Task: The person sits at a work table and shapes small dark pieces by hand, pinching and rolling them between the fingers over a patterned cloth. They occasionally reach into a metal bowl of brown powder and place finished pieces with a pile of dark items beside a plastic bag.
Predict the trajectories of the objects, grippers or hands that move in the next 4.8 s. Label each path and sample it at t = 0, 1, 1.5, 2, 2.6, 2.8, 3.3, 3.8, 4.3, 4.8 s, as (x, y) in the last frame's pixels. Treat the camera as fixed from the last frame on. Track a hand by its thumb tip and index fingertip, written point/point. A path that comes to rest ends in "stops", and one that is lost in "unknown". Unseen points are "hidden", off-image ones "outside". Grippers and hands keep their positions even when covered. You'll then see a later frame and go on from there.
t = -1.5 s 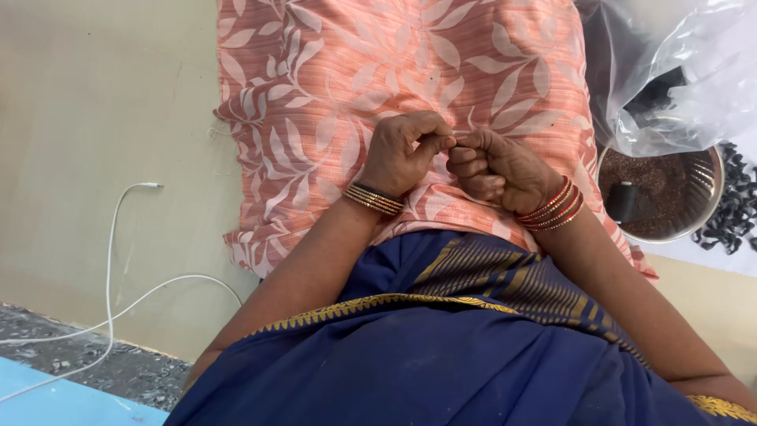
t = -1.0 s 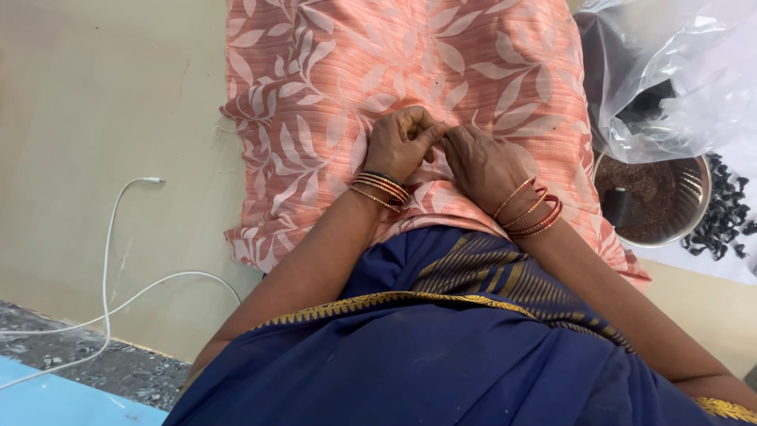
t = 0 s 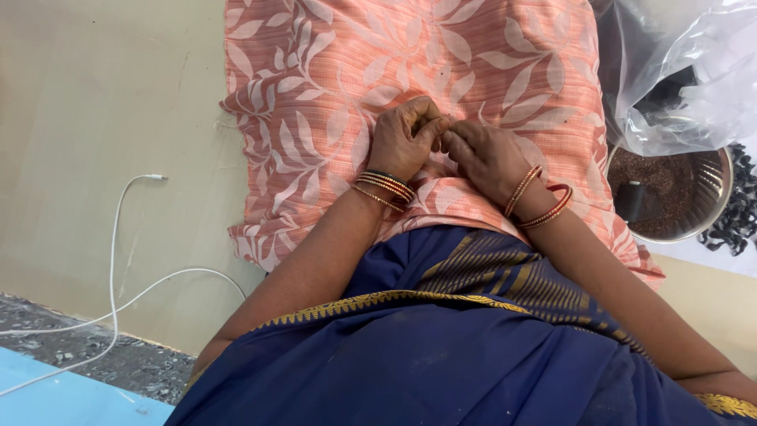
small twisted black plastic wrap: (445, 133) (451, 126) (457, 133) (461, 139) (448, 135) (446, 134) (457, 136) stops
left hand: (451, 121)/(438, 131) (448, 116)/(446, 113) (455, 130)/(444, 115) (455, 135)/(441, 120) (446, 136)/(438, 119) (446, 134)/(437, 117) (453, 123)/(445, 115) (455, 122)/(449, 149) (460, 127)/(450, 127) (455, 136)/(457, 127)
right hand: (448, 140)/(448, 140) (457, 122)/(451, 138) (473, 141)/(447, 121) (469, 140)/(467, 134) (456, 161)/(448, 119) (454, 161)/(448, 119) (462, 144)/(470, 144) (456, 146)/(465, 139) (463, 129)/(460, 150) (463, 135)/(459, 149)

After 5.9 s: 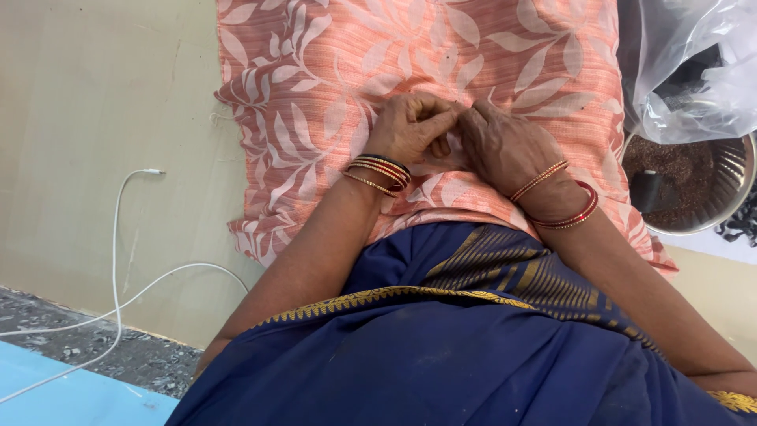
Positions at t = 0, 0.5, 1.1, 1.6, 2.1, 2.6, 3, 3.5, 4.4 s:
small twisted black plastic wrap: (460, 116) (469, 119) (452, 118) (460, 121) (476, 122) (571, 93) outside hidden hidden
left hand: (455, 114)/(455, 124) (465, 122)/(463, 115) (449, 117)/(445, 127) (455, 121)/(453, 114) (461, 154)/(468, 129) (484, 117)/(494, 76) (496, 120)/(488, 86) (447, 97)/(461, 76) (474, 108)/(471, 96)
right hand: (463, 140)/(472, 125) (481, 121)/(489, 142) (462, 138)/(456, 109) (476, 129)/(474, 136) (471, 153)/(482, 140) (586, 100)/(569, 95) outside outside (670, 100)/(679, 89)

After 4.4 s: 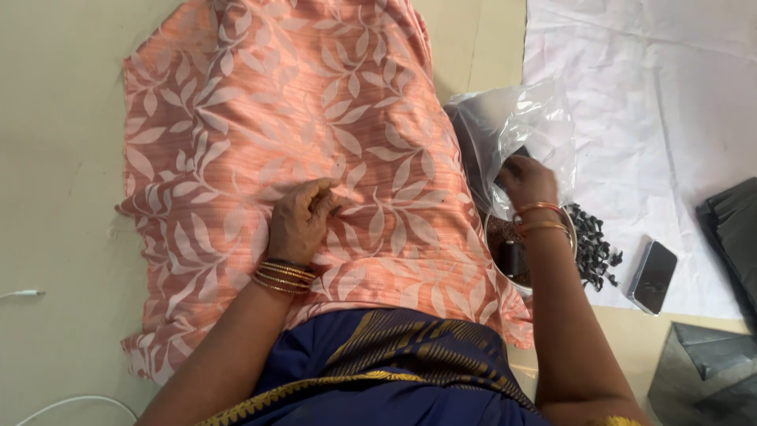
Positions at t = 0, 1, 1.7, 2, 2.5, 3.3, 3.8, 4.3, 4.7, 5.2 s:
small black plastic wrap piece: (518, 157) (404, 217) (356, 224) (356, 227) (368, 230) (355, 221) (347, 234) stops
left hand: (336, 193)/(333, 182) (372, 221)/(379, 211) (352, 209)/(355, 205) (355, 209)/(354, 204) (358, 228)/(361, 211) (349, 218)/(354, 202) stops
right hand: (501, 170)/(506, 161) (418, 199)/(408, 200) (506, 189)/(499, 198) (534, 228)/(552, 227) (534, 211)/(540, 212) (358, 217)/(367, 227) (345, 223)/(350, 224) (344, 217)/(348, 217) (359, 204)/(372, 231) (336, 216)/(343, 216)

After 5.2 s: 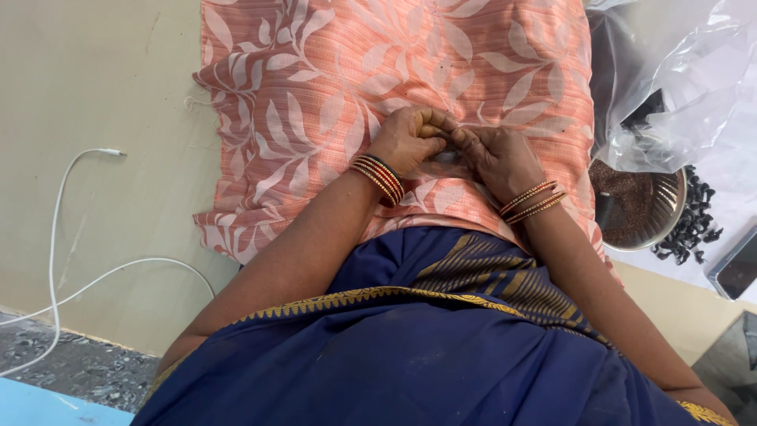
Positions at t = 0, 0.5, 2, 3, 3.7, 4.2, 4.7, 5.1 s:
small black plastic wrap piece: (448, 155) (453, 150) (451, 147) (448, 147) (451, 153) (460, 139) (465, 137) (466, 136)
left hand: (442, 145)/(456, 130) (443, 144)/(457, 129) (444, 141)/(447, 133) (447, 138)/(453, 133) (447, 138)/(442, 129) (441, 117)/(451, 124) (452, 155)/(465, 126) (457, 138)/(459, 121)
right hand: (454, 133)/(451, 136) (464, 125)/(471, 148) (467, 140)/(470, 132) (466, 150)/(471, 136) (466, 143)/(471, 134) (476, 127)/(478, 125) stops

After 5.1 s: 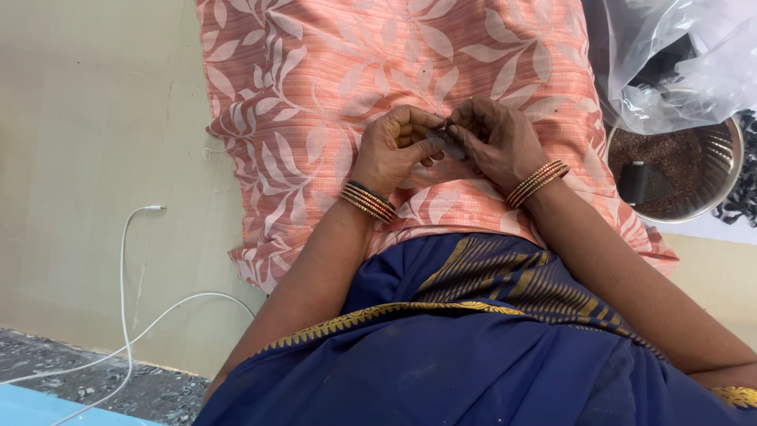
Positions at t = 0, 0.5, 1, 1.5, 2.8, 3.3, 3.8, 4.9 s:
small black plastic wrap piece: (447, 138) (442, 144) (444, 140) (447, 146) (441, 128) (445, 126) (445, 129) (435, 128)

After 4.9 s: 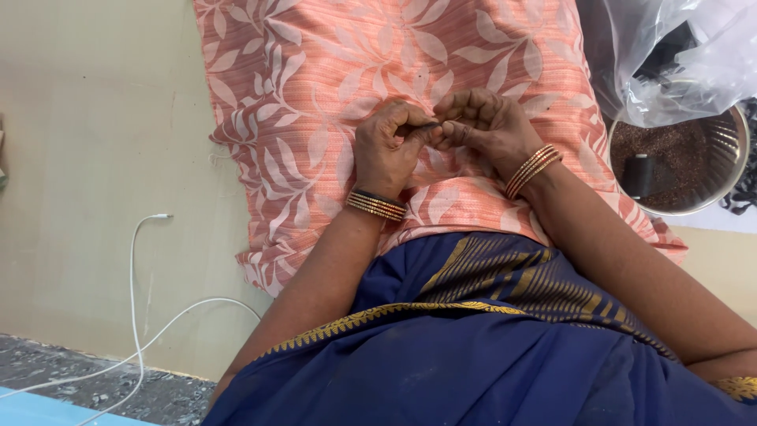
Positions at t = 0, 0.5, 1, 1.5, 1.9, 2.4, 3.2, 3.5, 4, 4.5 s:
small black plastic wrap piece: (428, 125) (437, 121) (439, 125) (450, 124) (445, 122) (433, 133) (442, 131) (450, 134) (440, 131) (446, 134)
left hand: (436, 128)/(429, 122) (449, 132)/(442, 119) (443, 130)/(446, 111) (446, 141)/(457, 102) (440, 130)/(442, 125) (430, 123)/(430, 124) (437, 121)/(439, 126) (444, 127)/(450, 123) (435, 120)/(436, 123) (442, 119)/(442, 123)
right hand: (447, 125)/(441, 113) (452, 123)/(447, 117) (452, 122)/(447, 117) (457, 115)/(446, 115) (456, 117)/(452, 117) (445, 148)/(441, 130) (446, 147)/(447, 131) (457, 133)/(457, 151) (446, 144)/(444, 128) (459, 128)/(453, 147)

